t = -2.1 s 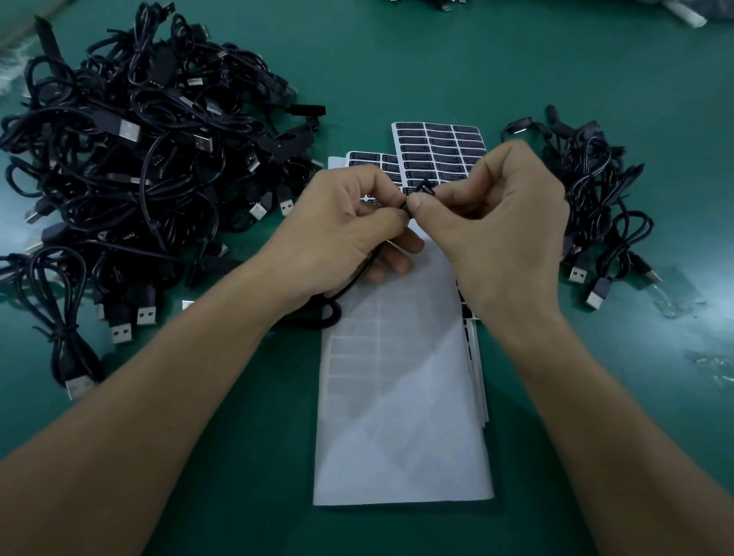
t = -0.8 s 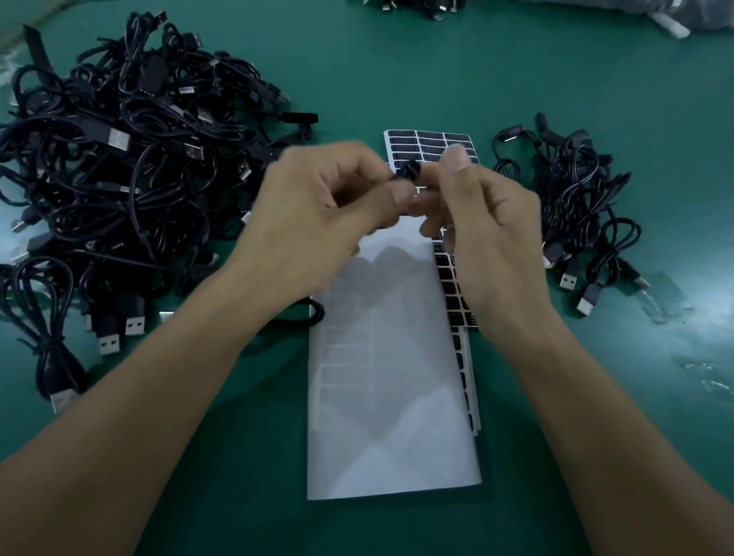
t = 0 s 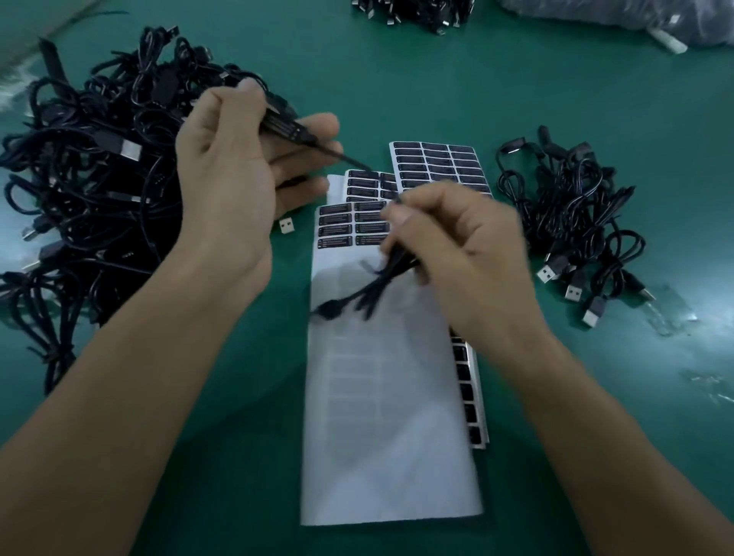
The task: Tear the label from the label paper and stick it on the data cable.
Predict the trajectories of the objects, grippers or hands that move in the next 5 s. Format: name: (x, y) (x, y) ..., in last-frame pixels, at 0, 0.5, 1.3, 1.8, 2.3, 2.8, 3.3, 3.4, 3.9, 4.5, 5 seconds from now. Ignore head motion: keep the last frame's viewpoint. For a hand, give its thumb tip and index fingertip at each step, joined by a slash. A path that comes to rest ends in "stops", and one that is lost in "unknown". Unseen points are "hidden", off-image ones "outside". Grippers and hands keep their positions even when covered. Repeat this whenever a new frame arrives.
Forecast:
black USB data cable: hidden (293, 173) (348, 121) (444, 206) (393, 190) (402, 218) (404, 203) (392, 191) (373, 182) stops
mostly empty white label sheet: (385, 361) (385, 361) (385, 361) (385, 361) (385, 361) (385, 361) (400, 358) (398, 359) (389, 364) (422, 344) (421, 347)
small black label: hidden (381, 239) (381, 239) (381, 239) (381, 239) hidden hidden hidden hidden (391, 226) (392, 231)
left hand: (247, 87)/(267, 114) (308, 186)/(280, 142) (334, 105)/(343, 74) (418, 238)/(443, 136) (325, 185)/(343, 163) (381, 221)/(390, 188) (393, 207)/(384, 230) (383, 206)/(381, 227) (372, 197)/(368, 213) (364, 198)/(376, 207) (410, 233)/(368, 217)
right hand: (390, 213)/(384, 225) (582, 157)/(617, 119) (420, 223)/(420, 199) (420, 197)/(406, 197) (530, 147)/(512, 156) (437, 210)/(428, 190) (392, 241)/(444, 186) (381, 260)/(430, 190) (393, 254)/(431, 186) (422, 232)/(439, 182) (421, 238)/(438, 174)

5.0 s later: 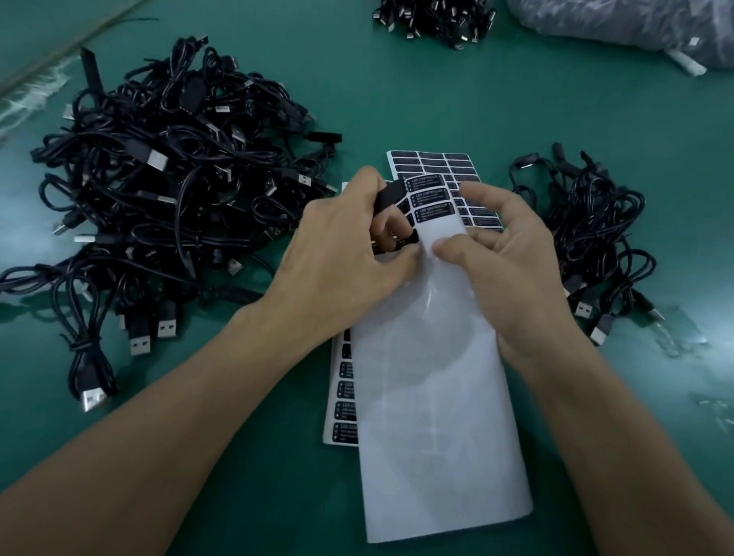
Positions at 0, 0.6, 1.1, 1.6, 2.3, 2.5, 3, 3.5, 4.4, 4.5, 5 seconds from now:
black USB data cable: (389, 195) (372, 188) (364, 183) (350, 175) (397, 184) (432, 209) (442, 214) (433, 216) stops
small black label: (405, 240) hidden hidden (411, 234) (474, 176) (477, 153) (496, 160) (445, 200) (441, 206) stops
left hand: (423, 243)/(382, 226) (407, 240)/(363, 225) (392, 227)/(354, 219) (394, 228)/(351, 212) (388, 197)/(392, 231) (426, 214)/(430, 238) (428, 225)/(422, 255) (427, 234)/(440, 237) (437, 238)/(449, 226) (441, 238)/(456, 218) (436, 239)/(450, 217)
right hand: (433, 248)/(453, 186) (429, 248)/(443, 196) (439, 248)/(447, 200) (416, 240)/(440, 224) (473, 195)/(477, 187) (440, 207)/(476, 167) (472, 187)/(494, 175) (446, 209)/(440, 215) (443, 215)/(437, 218) stops

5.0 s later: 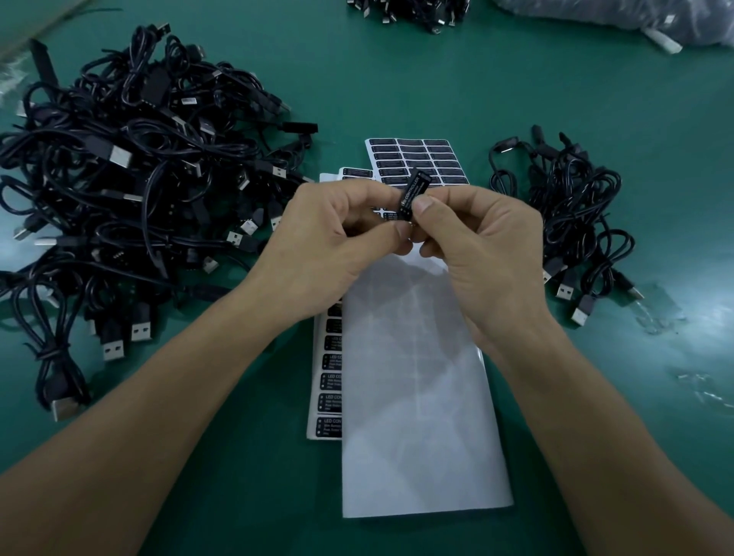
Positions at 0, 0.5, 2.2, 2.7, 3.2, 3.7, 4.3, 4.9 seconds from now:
black USB data cable: (406, 209) (406, 211) (411, 205) (377, 210) (583, 176) hidden hidden hidden
black USB data cable: hidden hidden hidden hidden (246, 299) (246, 299) (246, 299) (307, 248)
mostly empty white label sheet: (417, 353) (417, 353) (417, 353) (417, 353) (417, 353) (417, 353) (422, 330) (396, 349)
small black label: (414, 194) (413, 197) (414, 201) (487, 137) (560, 74) hidden hidden hidden
small black label: hidden hidden hidden hidden (360, 239) (360, 239) (369, 225) (345, 235)
left hand: (412, 228)/(425, 205) (412, 232)/(423, 211) (422, 212)/(405, 229) unknown
right hand: (416, 201)/(410, 209) (416, 203)/(410, 211) (434, 173)/(414, 201) (355, 233)/(348, 221) (627, 131)/(598, 161) (405, 223)/(405, 198) (390, 248)/(391, 215) (357, 270)/(367, 234)

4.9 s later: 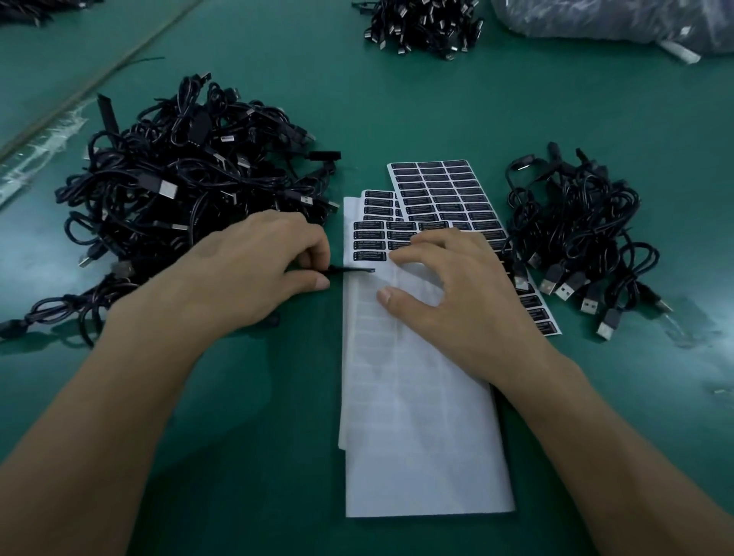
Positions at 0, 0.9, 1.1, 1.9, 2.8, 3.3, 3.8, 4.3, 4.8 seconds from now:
black USB data cable: (335, 269) (386, 211) (401, 234) (394, 205) (389, 213) (399, 226) (409, 243) (409, 231) (405, 231)
mostly empty white label sheet: (422, 365) (416, 345) (427, 352) (452, 338) (449, 328) (442, 355) (431, 362) (423, 358) (415, 361)
small black label: (369, 256) hidden hidden (398, 245) (395, 255) (401, 261) (408, 265) (404, 260) (408, 259)
left hand: (335, 274)/(328, 270) (385, 211)/(369, 221) (386, 210)/(380, 234) (376, 223)/(395, 223) (427, 251)/(406, 246) (430, 280)/(408, 251) (420, 265)/(407, 267) (414, 261)/(398, 261) (415, 260)/(400, 263)
right hand: (381, 288)/(390, 253) (395, 273)/(442, 212) (399, 279)/(442, 196) (453, 270)/(445, 262) (433, 266)/(430, 249) (435, 266)/(435, 253) (429, 263)/(425, 244) (424, 260)/(429, 258) (426, 256)/(429, 254)

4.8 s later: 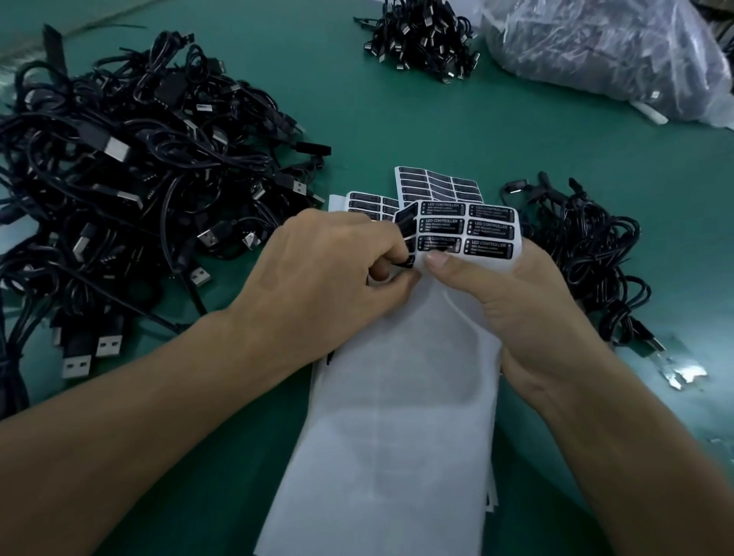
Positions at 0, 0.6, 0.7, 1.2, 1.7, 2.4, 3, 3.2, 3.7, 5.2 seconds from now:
black USB data cable: (406, 227) (398, 214) (396, 210) hidden hidden hidden hidden hidden hidden (419, 225)
mostly empty white label sheet: (399, 384) (378, 377) (374, 376) (386, 384) (394, 381) (406, 399) (402, 415) stops
small black label: (403, 263) (403, 253) (403, 251) (403, 256) (400, 240) (395, 216) (412, 239) (416, 246) hidden (432, 211)
left hand: (408, 266)/(391, 268) (410, 263)/(388, 261) (411, 259)/(388, 257) (416, 261)/(407, 263) (409, 250)/(408, 262) (367, 187)/(377, 213) (396, 218)/(404, 235) (398, 220)/(406, 239) (402, 211)/(406, 229) (408, 230)/(414, 268)
right hand: (423, 263)/(423, 262) (424, 260)/(425, 243) (435, 260)/(422, 243) (428, 260)/(424, 246) (430, 259)/(425, 243) (406, 278)/(453, 218) (410, 246)/(425, 251) (396, 247)/(422, 233) (410, 242)/(415, 248) (436, 224)/(430, 228)

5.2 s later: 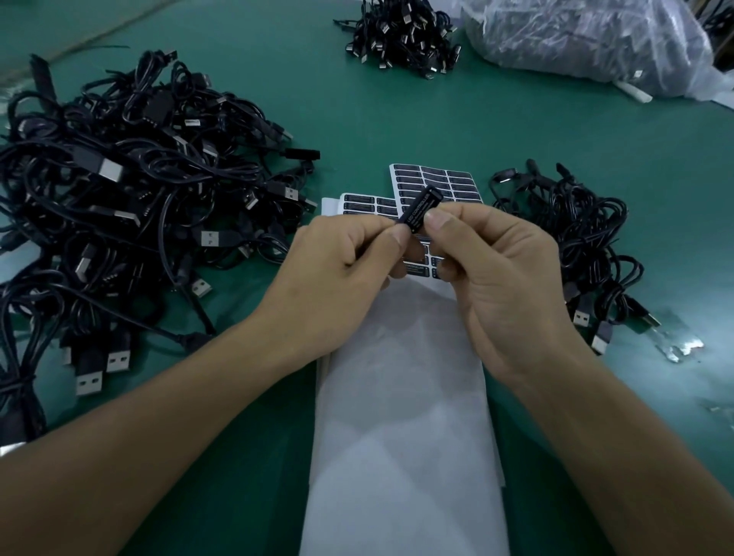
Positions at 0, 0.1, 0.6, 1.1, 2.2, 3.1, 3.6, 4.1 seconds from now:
black USB data cable: (409, 222) (410, 223) (410, 228) (409, 232) (399, 225) (387, 234) (462, 221) (538, 209)
small black label: (421, 209) (422, 208) (418, 213) (416, 216) (407, 215) (414, 215) hidden hidden
left hand: (399, 228)/(408, 264) (402, 230)/(406, 267) (403, 243)/(409, 275) (414, 245)/(400, 285) (406, 227)/(406, 280) (409, 224)/(398, 231) unknown
right hand: (426, 220)/(420, 225) (428, 219)/(422, 224) (425, 222)/(420, 227) (419, 223)/(419, 228) (408, 231)/(409, 232) (447, 197)/(414, 208) unknown

